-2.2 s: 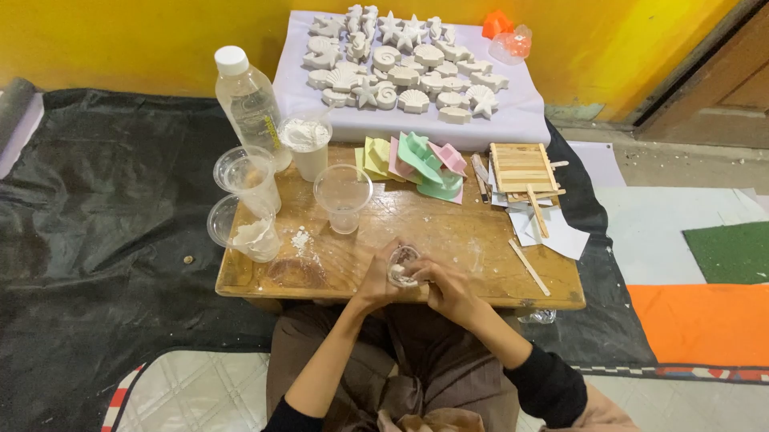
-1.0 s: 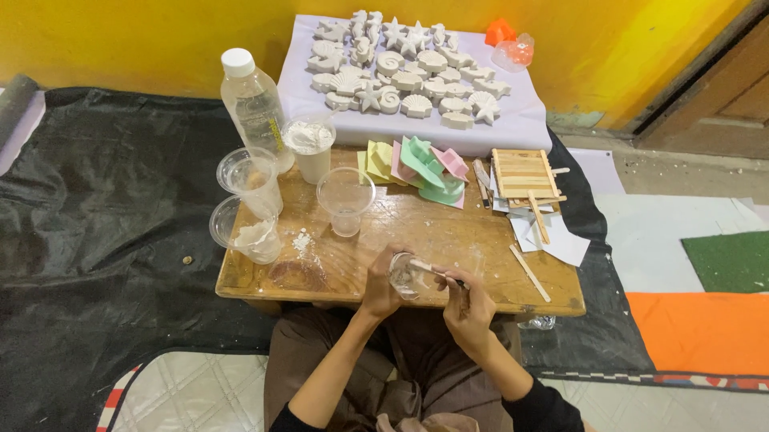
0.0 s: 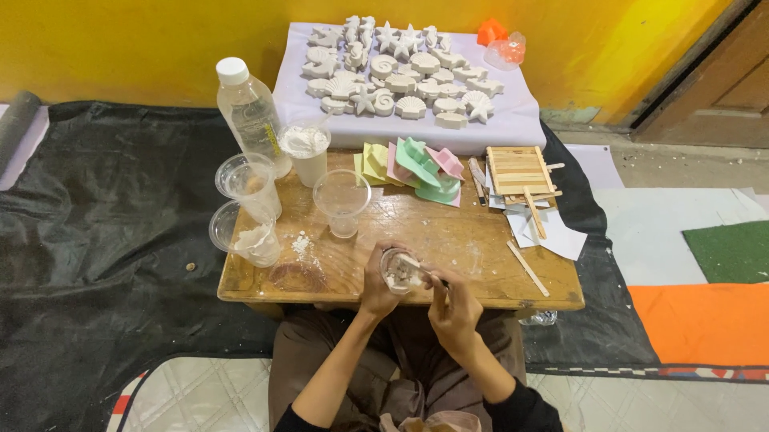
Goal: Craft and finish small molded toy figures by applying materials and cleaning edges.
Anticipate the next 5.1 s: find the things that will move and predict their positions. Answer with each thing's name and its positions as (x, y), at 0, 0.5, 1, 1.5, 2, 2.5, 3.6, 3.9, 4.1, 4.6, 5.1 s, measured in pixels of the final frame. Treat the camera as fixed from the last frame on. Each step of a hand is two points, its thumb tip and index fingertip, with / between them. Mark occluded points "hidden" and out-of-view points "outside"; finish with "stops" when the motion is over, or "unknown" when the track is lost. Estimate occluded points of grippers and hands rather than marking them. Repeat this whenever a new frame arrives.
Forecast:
small clear plastic cup: (401, 270) (400, 269) (397, 269) (407, 273) (403, 269) (385, 266) (233, 183) (238, 183) (234, 180) (241, 186) (235, 187)
small metal scraper with dark handle: (424, 270) (411, 280) (411, 272) (415, 277) (423, 267) (426, 254) (288, 183) (298, 181) (288, 180) (277, 200) (277, 198)
left hand: (425, 282)/(404, 249) (420, 281)/(406, 245) (418, 286)/(412, 250) (427, 297)/(420, 259) (421, 281)/(411, 250) (401, 290)/(381, 238) (251, 195)/(245, 159) (255, 199)/(244, 155) (235, 189)/(235, 156) (223, 175)/(238, 155) (229, 176)/(244, 157)
right hand: (433, 274)/(427, 273) (417, 283)/(409, 282) (422, 275)/(410, 279) (427, 282)/(415, 290) (431, 275)/(424, 270) (454, 247)/(444, 252) (310, 176)/(303, 175) (319, 173)/(312, 171) (307, 172)/(300, 170) (267, 197)/(260, 196) (285, 201)/(280, 201)

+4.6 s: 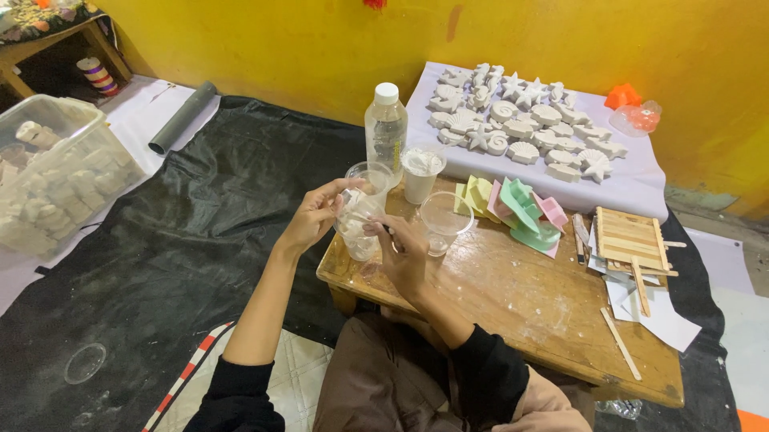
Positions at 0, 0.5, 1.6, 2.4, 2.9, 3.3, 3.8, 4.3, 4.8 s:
small clear plastic cup: (354, 208) (351, 208) (318, 197) (493, 307) (512, 315) (507, 315) (510, 321) stops
wooden popsicle stick: (620, 343) (620, 343) (620, 343) (626, 339) (610, 332) (548, 308) (532, 318) stops
left hand: (344, 195)/(359, 180) (349, 198)/(366, 184) (296, 190)/(311, 168) (483, 302)/(485, 283) (521, 333)/(507, 299) (526, 334)/(508, 287) (529, 329)/(508, 292) (524, 336)/(503, 285) (523, 338)/(509, 287)
right hand: (374, 223)/(369, 221) (388, 231)/(383, 229) (385, 219)/(383, 220) (624, 338)/(637, 342) (604, 339)/(612, 329) (539, 304)/(543, 309) (532, 310)/(524, 318) (531, 306)/(529, 321) (528, 305)/(527, 319)

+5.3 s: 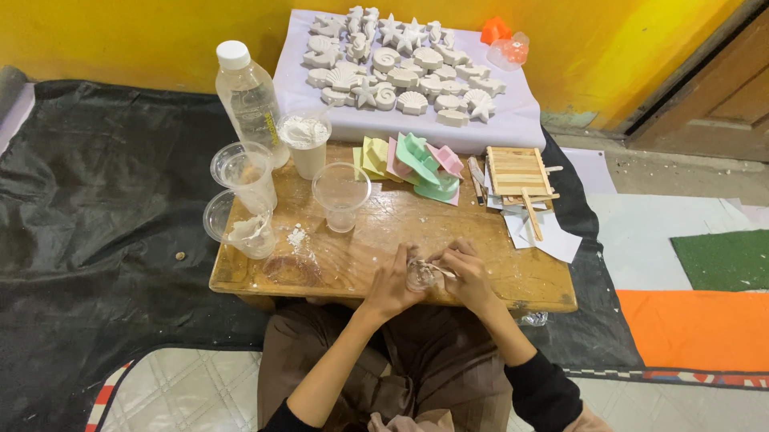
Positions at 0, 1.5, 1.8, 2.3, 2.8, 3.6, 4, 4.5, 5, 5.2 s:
left hand: (431, 292)/(418, 248) (427, 288)/(413, 245) (424, 289)/(412, 248) (417, 296)/(410, 252) (414, 297)/(413, 251) (411, 298)/(414, 252) (431, 285)/(413, 252) (425, 296)/(412, 261) (411, 298)/(412, 256) (412, 299)/(414, 258)

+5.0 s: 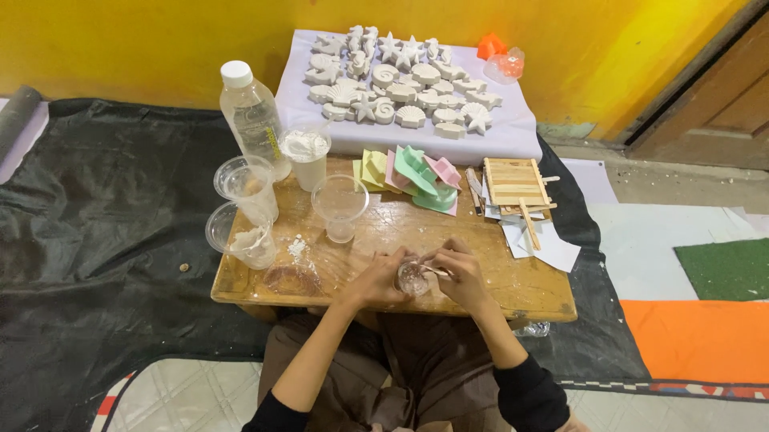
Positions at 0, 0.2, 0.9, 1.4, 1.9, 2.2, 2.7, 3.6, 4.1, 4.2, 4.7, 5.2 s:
left hand: (412, 303)/(413, 262) (413, 304)/(415, 263) (432, 295)/(416, 251) (417, 296)/(414, 249) (414, 298)/(413, 255) (415, 299)/(414, 253) (414, 301)/(419, 258) (418, 295)/(408, 257) (413, 295)/(406, 259) (413, 296)/(407, 258) (410, 296)/(407, 262) (407, 298)/(405, 262)

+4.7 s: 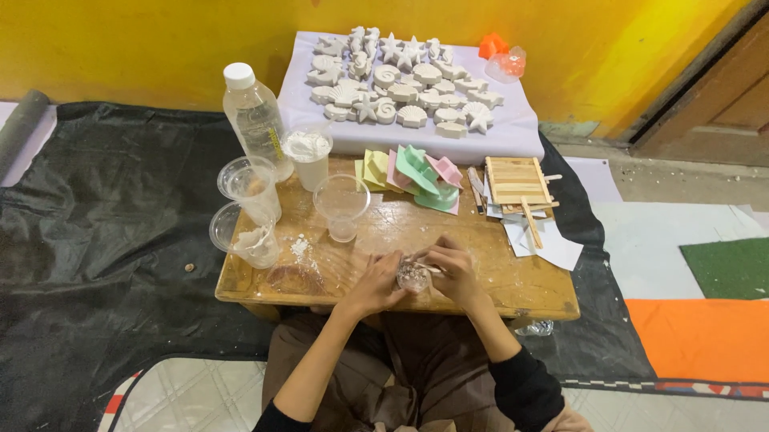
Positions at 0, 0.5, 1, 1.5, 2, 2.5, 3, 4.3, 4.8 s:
small clear plastic cup: (412, 276) (412, 276) (410, 275) (405, 275) (403, 270) (401, 269) (395, 260) (228, 202) (242, 205)
wooden popsicle stick: (427, 266) (428, 266) (431, 273) (426, 287) (435, 286) (429, 287) (431, 276) (245, 201) (260, 212)
left hand: (411, 297)/(408, 263) (408, 298)/(406, 263) (419, 297)/(415, 257) (407, 291)/(417, 260) (413, 280)/(417, 254) (420, 276)/(415, 248) (400, 264)/(407, 242) (194, 210)/(216, 181) (223, 194)/(244, 179)
right hand: (418, 258)/(421, 270) (424, 257)/(421, 272) (425, 265)/(420, 271) (411, 277)/(409, 286) (432, 272)/(418, 279) (430, 272)/(415, 279) (424, 265)/(414, 269) (251, 206)/(250, 206) (261, 221)/(260, 219)

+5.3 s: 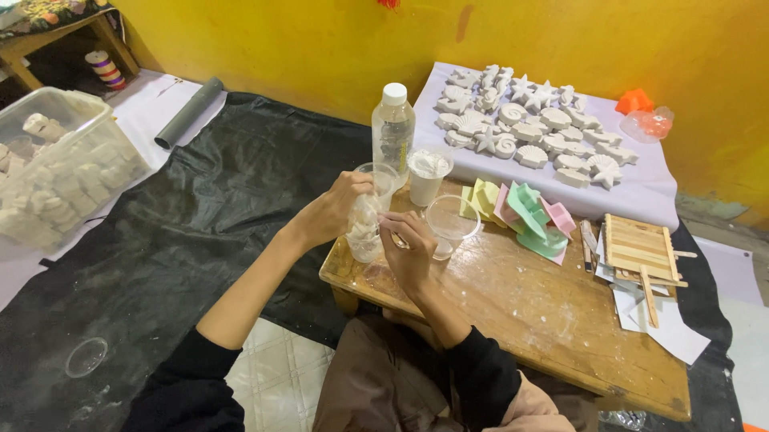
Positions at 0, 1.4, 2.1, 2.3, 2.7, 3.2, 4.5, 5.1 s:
small clear plastic cup: (364, 212) (371, 209) (356, 197) (345, 187) (351, 195) (360, 200) (365, 203) (365, 203)
wooden popsicle stick: (387, 228) (392, 230) (377, 217) (384, 222) (390, 222) (385, 212) (377, 218) (382, 220)
left hand: (369, 208)/(375, 193) (359, 194)/(381, 191) (354, 202)/(366, 170) (335, 197)/(356, 166) (338, 200)/(360, 178) (359, 206)/(369, 180) (361, 193)/(367, 186) (359, 193)/(367, 185)
right hand: (380, 218)/(376, 227) (384, 222)/(378, 229) (389, 228)/(384, 230) (392, 235)/(389, 238) (401, 233)/(396, 238) (398, 223)/(399, 212) (391, 231)/(389, 219) (395, 231)/(394, 220)

